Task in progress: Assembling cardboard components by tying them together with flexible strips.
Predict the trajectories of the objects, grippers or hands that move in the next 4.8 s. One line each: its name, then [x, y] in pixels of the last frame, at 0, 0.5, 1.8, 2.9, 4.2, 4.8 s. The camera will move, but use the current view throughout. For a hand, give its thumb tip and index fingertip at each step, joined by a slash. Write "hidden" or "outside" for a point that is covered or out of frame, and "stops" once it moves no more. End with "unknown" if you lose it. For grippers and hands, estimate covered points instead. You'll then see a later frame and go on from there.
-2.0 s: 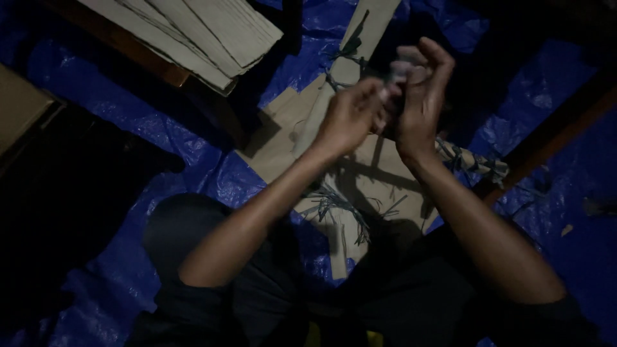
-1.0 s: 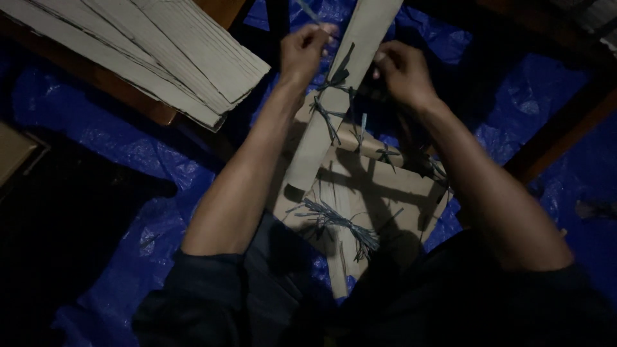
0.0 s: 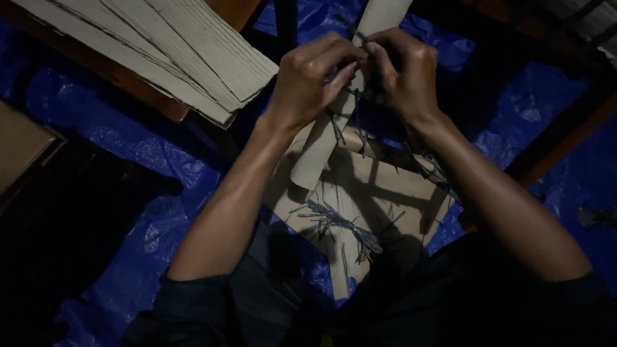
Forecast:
single grey-blue plastic strip: [361, 40] [370, 30] [363, 41] [363, 27] [363, 35] [366, 33]
left hand: [357, 64]/[361, 54] [352, 33]/[363, 28] [330, 15]/[328, 28] [358, 17]/[364, 9] [362, 38]/[359, 26] [362, 27]/[365, 21]
right hand: [374, 46]/[370, 39] [378, 31]/[372, 29] [388, 60]/[389, 59] [370, 25]/[370, 26] [384, 39]/[386, 19] [376, 34]/[379, 25]

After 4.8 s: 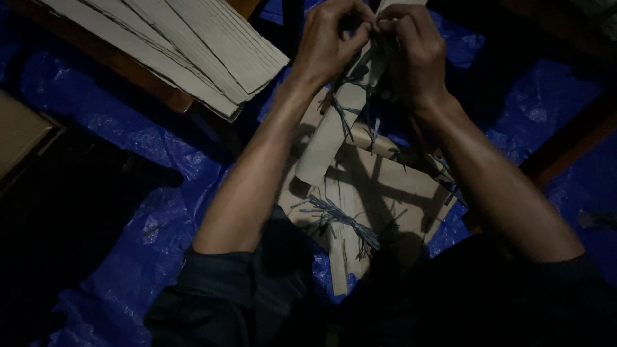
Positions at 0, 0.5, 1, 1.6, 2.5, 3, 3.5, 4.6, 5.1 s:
bundle of grey-blue plastic strips: [345, 220] [345, 220] [382, 223] [349, 210] [362, 171] [358, 167] [360, 164] [360, 140] [388, 166]
left hand: [370, 22]/[373, 16] [351, 26]/outside [367, 201]/[369, 191] [335, 209]/[334, 207] [334, 178]/[327, 172] [330, 175]/[324, 169] [333, 171]/[326, 168] [327, 155]/[324, 140] [348, 184]/[348, 162]
right hand: [384, 30]/[387, 20] [401, 79]/[408, 64] [433, 131]/[437, 128] [447, 139]/[449, 133] [431, 143]/[415, 150] [430, 154]/[417, 155] [422, 154]/[409, 153] [416, 155]/[409, 169] [474, 117]/[469, 125]

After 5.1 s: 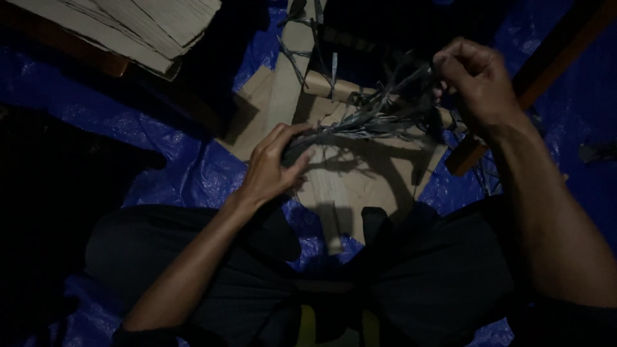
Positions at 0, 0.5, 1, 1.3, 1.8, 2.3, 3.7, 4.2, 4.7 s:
bundle of grey-blue plastic strips: [342, 128] [358, 136] [380, 150] [383, 151] [372, 157] [370, 155] [350, 139] [340, 173] [318, 181]
single grey-blue plastic strip: [410, 79] [411, 81] [411, 95] [401, 104] [400, 88] [414, 82] [375, 106] [457, 57] outside
left hand: [312, 154]/[309, 129] [324, 157]/[321, 155] [346, 166]/[343, 136] [370, 174]/[346, 177] [344, 154]/[338, 168] [348, 154]/[349, 155] [333, 150]/[335, 143] [329, 177]/[331, 171] [296, 45]/[299, 57]
right hand: [440, 59]/[437, 70] [448, 53]/[444, 65] [447, 58]/[442, 69] [424, 72]/[421, 79] [445, 43]/[442, 65] [471, 26]/[464, 45] [384, 88]/[381, 94] [530, 9]/[514, 17] outside/[391, 6]

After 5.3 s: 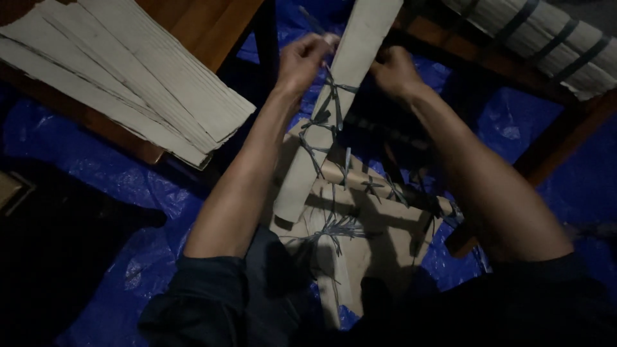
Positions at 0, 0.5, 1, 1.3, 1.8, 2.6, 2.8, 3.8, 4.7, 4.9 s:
single grey-blue plastic strip: [323, 35] [390, 62] [384, 40] [366, 43] [361, 24] [352, 37] [358, 42] [351, 29] [350, 39] [352, 23]
left hand: [329, 37]/[335, 39] [316, 5]/outside [348, 24]/[345, 22] [353, 55]/[356, 42] [352, 25]/[354, 11] [348, 30]/[338, 39] [354, 25]/[338, 37] [329, 15]/[332, 15] [330, 17]/[329, 12] [352, 27]/[346, 32]
right hand: [366, 58]/[371, 52] [407, 68]/[404, 63] [400, 41]/[390, 36] [376, 25]/[368, 19] [359, 41]/[362, 39] [361, 44]/[367, 37] [356, 42]/[369, 30] [366, 45]/[373, 39] [373, 27]/[380, 27] [358, 12]/[362, 5]

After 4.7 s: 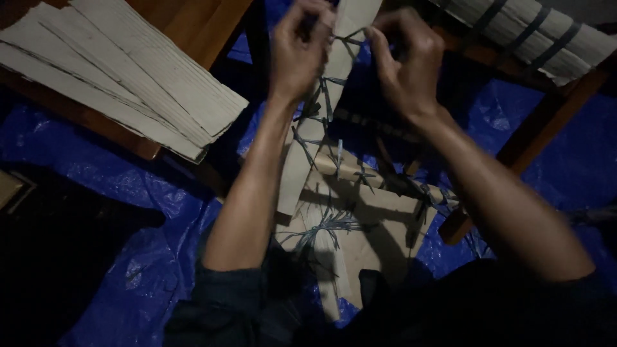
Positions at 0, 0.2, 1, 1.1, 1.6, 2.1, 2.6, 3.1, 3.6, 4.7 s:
single grey-blue plastic strip: [346, 40] [348, 24] [340, 28] [342, 26] [337, 27] [342, 34] [352, 26] [344, 28] stops
left hand: [326, 17]/[324, 11] [348, 27]/[342, 32] [323, 17]/[323, 18] [319, 15]/[319, 16] [307, 10]/[309, 3] [337, 16]/[340, 3] [346, 31]/[345, 19] [343, 31]/[339, 27] [341, 32]/[339, 28] [344, 31]/[344, 25]
right hand: [370, 27]/[377, 27] [354, 12]/[359, 5] [352, 29]/[359, 27] [352, 29]/[360, 26] [352, 10]/[353, 6] [343, 35]/[345, 18] [361, 14]/[361, 13] [356, 35]/[359, 29] [359, 28]/[358, 26] [356, 29]/[358, 24]

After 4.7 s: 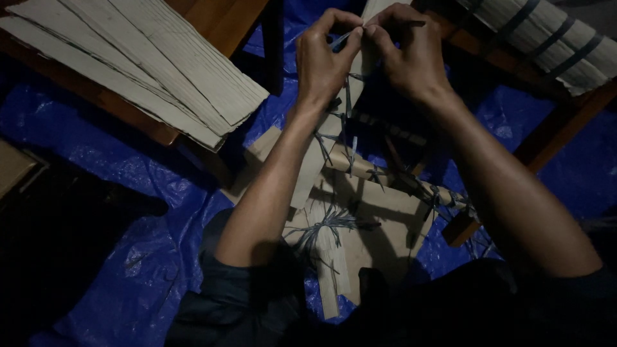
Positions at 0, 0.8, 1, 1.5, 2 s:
left hand: [361, 29]/[361, 23] [363, 39]/[355, 37] [362, 38]/[356, 40] [357, 40]/[348, 39] [333, 49]/[326, 36]
right hand: [373, 27]/[375, 23] [373, 34]/[373, 33] [374, 27]/[373, 31] [392, 8]/outside [433, 66]/[442, 57]

